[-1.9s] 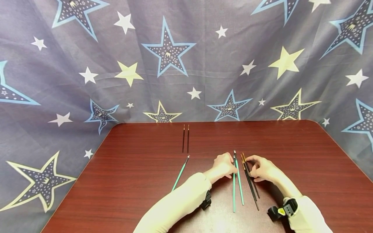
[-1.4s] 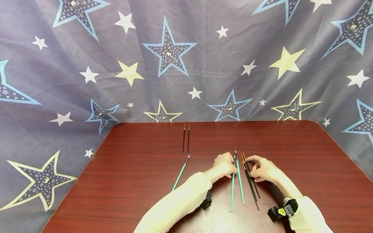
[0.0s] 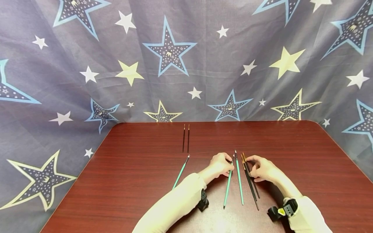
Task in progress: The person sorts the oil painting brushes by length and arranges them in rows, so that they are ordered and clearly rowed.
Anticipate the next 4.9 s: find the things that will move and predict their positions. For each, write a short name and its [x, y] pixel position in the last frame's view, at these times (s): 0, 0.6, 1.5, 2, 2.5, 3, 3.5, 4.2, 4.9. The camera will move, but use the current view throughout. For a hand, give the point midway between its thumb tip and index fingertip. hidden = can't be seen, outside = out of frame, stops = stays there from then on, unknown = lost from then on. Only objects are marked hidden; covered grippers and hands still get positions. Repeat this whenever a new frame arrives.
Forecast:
teal-handled paintbrush: [230, 181] [220, 179] [204, 181] [197, 180] [192, 180] [189, 181] [184, 180] stops
left hand: [228, 165] [220, 163] [204, 165] [197, 165] [191, 165] [187, 165] [184, 165] [184, 166] [182, 162]

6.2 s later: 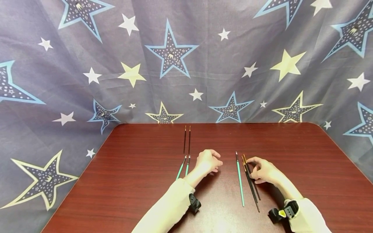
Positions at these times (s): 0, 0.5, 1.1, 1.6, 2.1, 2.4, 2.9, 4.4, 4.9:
teal-handled paintbrush: [240, 179] [240, 179] [240, 179] [237, 179] [236, 178] [236, 178] [236, 176] [211, 180] [202, 182]
left hand: [218, 160] [231, 163] [236, 165] [234, 166] [233, 165] [233, 165] [234, 164] [209, 165] [199, 167]

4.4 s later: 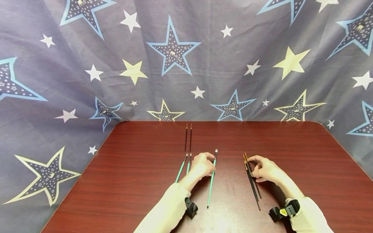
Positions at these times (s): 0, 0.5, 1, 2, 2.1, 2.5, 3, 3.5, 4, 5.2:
teal-handled paintbrush: [212, 178] [203, 180] [197, 180] stops
thin black paintbrush: [252, 185] [252, 185] [252, 185] [252, 185] [252, 185] [252, 185] [252, 185] [252, 185] [252, 185] [244, 184]
left hand: [210, 163] [200, 165] [194, 164] [192, 165] [192, 166] [192, 165] [201, 161] [221, 162] [238, 167] [240, 169]

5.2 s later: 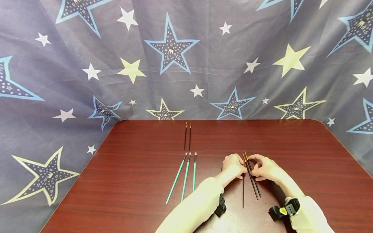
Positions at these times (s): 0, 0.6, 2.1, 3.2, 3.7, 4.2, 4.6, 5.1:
thin black paintbrush: [244, 183] [237, 182] [223, 159] [198, 137] [194, 134] stops
left hand: [239, 168] [236, 171] [222, 146] [196, 126] [191, 125] [190, 125] [191, 128] [192, 130]

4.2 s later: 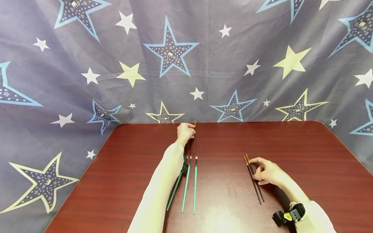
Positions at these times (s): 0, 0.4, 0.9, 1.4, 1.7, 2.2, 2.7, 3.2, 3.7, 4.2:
left hand: [191, 129] [192, 131] [192, 133] [192, 133] [190, 131] [194, 129] [202, 135] [216, 149] [231, 162] [242, 166]

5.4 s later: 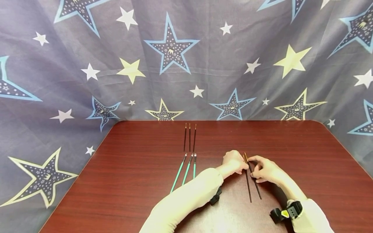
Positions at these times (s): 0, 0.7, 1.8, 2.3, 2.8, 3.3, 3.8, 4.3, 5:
thin black paintbrush: [247, 179] [240, 177] [235, 177] [234, 177] [234, 175] [229, 162] [215, 146] [205, 137] [201, 136]
left hand: [241, 166] [239, 166] [239, 167] [236, 168] [236, 168] [229, 152] [214, 135] [202, 127] [198, 129]

